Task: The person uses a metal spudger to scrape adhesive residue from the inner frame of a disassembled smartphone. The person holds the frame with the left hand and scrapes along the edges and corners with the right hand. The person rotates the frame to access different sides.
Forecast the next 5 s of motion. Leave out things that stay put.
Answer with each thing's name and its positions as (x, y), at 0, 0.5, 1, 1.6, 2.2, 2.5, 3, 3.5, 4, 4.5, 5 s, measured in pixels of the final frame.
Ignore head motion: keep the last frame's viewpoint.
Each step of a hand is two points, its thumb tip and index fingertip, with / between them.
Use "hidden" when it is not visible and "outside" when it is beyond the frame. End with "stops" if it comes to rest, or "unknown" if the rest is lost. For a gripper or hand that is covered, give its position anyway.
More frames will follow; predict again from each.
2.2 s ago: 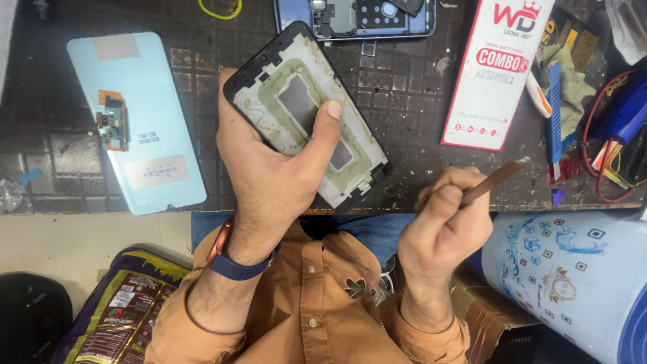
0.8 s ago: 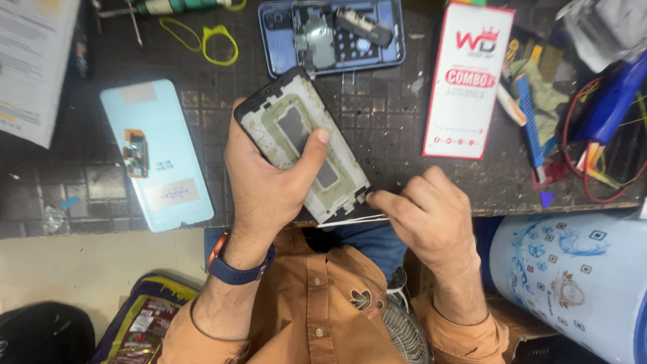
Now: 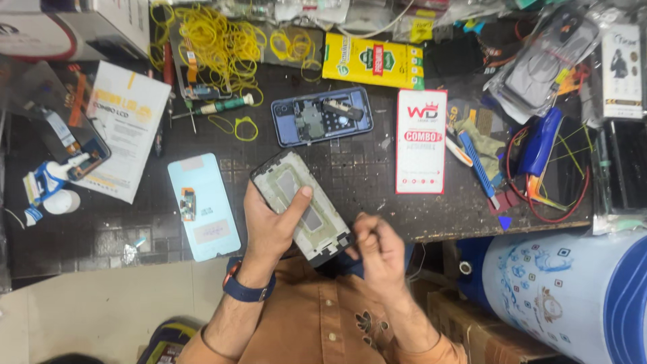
black phone frame with grey inner plate: (302, 207) (304, 209) (307, 206) (301, 203) (307, 199) (308, 200) (308, 200) (308, 200) (309, 199) (311, 198) (318, 197)
metal tweezer-like spudger: (354, 243) (376, 220) (352, 210) (426, 226) (413, 223) (410, 237) (408, 238) (400, 242) (405, 242) (365, 218) (361, 207)
left hand: (306, 190)/(289, 171) (312, 195)/(292, 178) (319, 194)/(290, 192) (310, 191)/(282, 185) (317, 187)/(290, 180) (318, 186)/(291, 176) (317, 185)/(292, 174) (317, 184)/(291, 170) (319, 185)/(292, 173) (321, 185)/(294, 178) (325, 186)/(292, 169)
right hand: (366, 235)/(359, 237) (361, 245)/(373, 235) (362, 224)/(364, 220) (430, 233)/(409, 233) (392, 227)/(394, 219) (380, 231)/(392, 225) (378, 231)/(389, 226) (372, 228)/(379, 228) (375, 230)/(384, 227) (363, 231)/(370, 219) (362, 219)/(375, 221)

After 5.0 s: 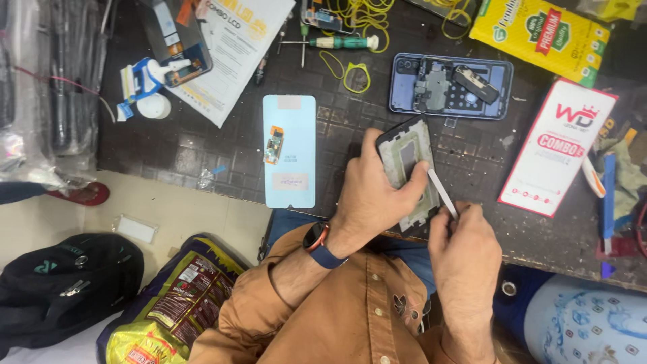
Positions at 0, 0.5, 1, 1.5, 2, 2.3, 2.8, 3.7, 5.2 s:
metal tweezer-like spudger: (445, 197) (436, 197) (514, 215) (515, 214) (478, 235) (476, 236) (474, 238) (476, 255) (452, 249)
right hand: (441, 211)/(454, 217) (436, 214)/(452, 222) (505, 227)/(497, 243) (494, 230)/(491, 216) (453, 233)/(464, 225) (452, 232)/(463, 228) (447, 227)/(461, 224) (446, 231)/(453, 230) (436, 221)/(442, 222)

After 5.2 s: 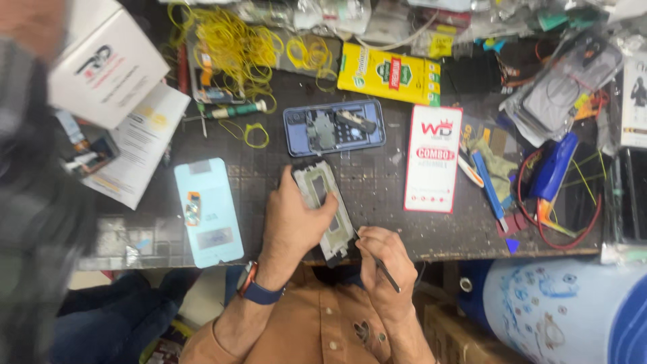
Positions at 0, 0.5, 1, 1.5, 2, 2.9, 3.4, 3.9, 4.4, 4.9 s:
black phone frame with grey inner plate: (323, 208) (324, 212) (324, 211) (325, 213) (322, 212) (324, 211) (325, 212) (320, 205) (365, 258) (344, 242)
metal tweezer-like spudger: (380, 265) (383, 267) (378, 243) (403, 240) (345, 221) (354, 173) (451, 169) (400, 218) (452, 214) (429, 166)
left hand: (333, 191)/(308, 172) (334, 193)/(310, 174) (335, 194)/(311, 174) (337, 199)/(313, 178) (337, 201)/(311, 181) (338, 202)/(313, 183) (337, 201)/(311, 185) (330, 195)/(305, 180) (299, 280)/(334, 225) (343, 243)/(332, 233)
right hand: (362, 243)/(364, 242) (363, 241)/(367, 241) (360, 223)/(361, 222) (386, 234)/(382, 230) (358, 225)/(358, 221) (343, 180)/(353, 179) (431, 168)/(418, 180) (377, 243)/(382, 225) (427, 237)/(415, 229) (425, 194)/(406, 180)

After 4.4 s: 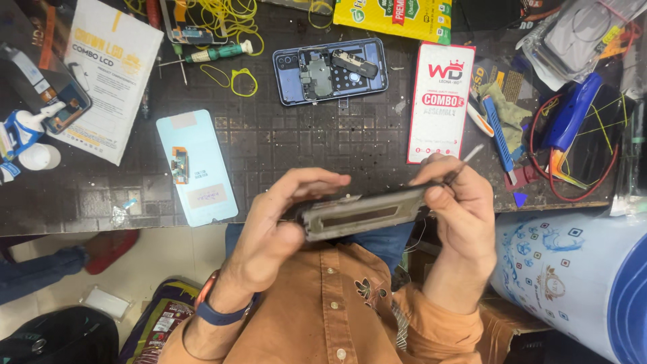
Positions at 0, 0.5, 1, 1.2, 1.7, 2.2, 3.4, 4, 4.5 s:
black phone frame with grey inner plate: (366, 212) (344, 198) (323, 171) (323, 171) (326, 169) stops
metal tweezer-like spudger: (460, 165) (438, 110) (423, 212) (411, 233) (399, 259) (397, 255) (392, 249) (383, 262) (409, 235)
left hand: (293, 234)/(332, 177) (342, 199)/(331, 189) (323, 163)/(308, 165) (325, 166)/(309, 167) (338, 164)/(316, 159) (338, 165)/(318, 158) (337, 162)/(320, 147) (337, 160)/(322, 144) (338, 163)/(322, 150)
right hand: (432, 190)/(419, 182) (432, 142)/(412, 127) (392, 207)/(403, 201) (382, 224)/(389, 219) (375, 239)/(385, 236) (374, 233)/(384, 233) (369, 224)/(380, 225) (365, 220)/(373, 230) (382, 213)/(400, 212)

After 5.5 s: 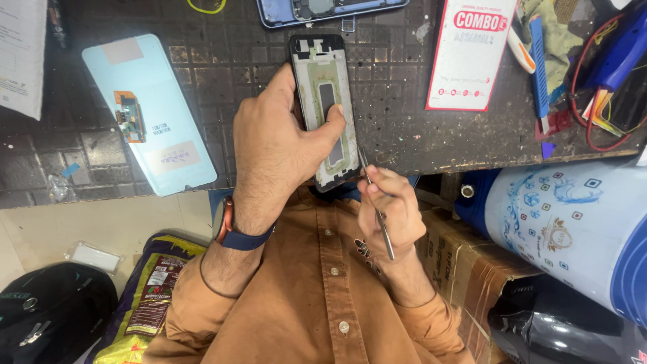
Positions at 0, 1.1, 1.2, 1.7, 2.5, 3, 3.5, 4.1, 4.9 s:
metal tweezer-like spudger: (376, 205) (379, 205) (381, 218) (378, 197) (381, 203) (375, 189) (375, 196) (375, 186) (375, 175)
right hand: (364, 181)/(373, 191) (363, 186)/(373, 192) (365, 186)/(377, 196) (361, 178)/(373, 185) (364, 171)/(375, 184) (364, 166)/(372, 172) (360, 169)/(371, 181) (360, 157)/(372, 169) (362, 147)/(372, 159)

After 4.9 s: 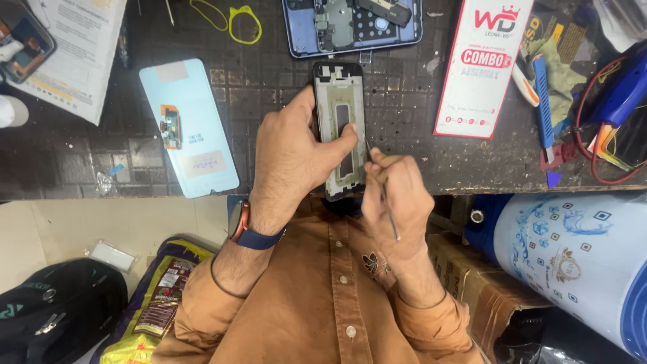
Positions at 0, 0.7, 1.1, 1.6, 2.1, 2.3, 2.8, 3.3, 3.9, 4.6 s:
metal tweezer-like spudger: (384, 194) (386, 185) (377, 171) (376, 191) (383, 174) (389, 159) (366, 143) (382, 142) (463, 137) (387, 229)
right hand: (374, 167)/(382, 178) (373, 178)/(380, 175) (388, 171)/(392, 167) (372, 180)/(379, 177) (388, 173)/(391, 171) (378, 164)/(391, 162) (374, 157)/(378, 159) (370, 149)/(378, 150) (452, 151)/(427, 157) (377, 214)/(389, 222)

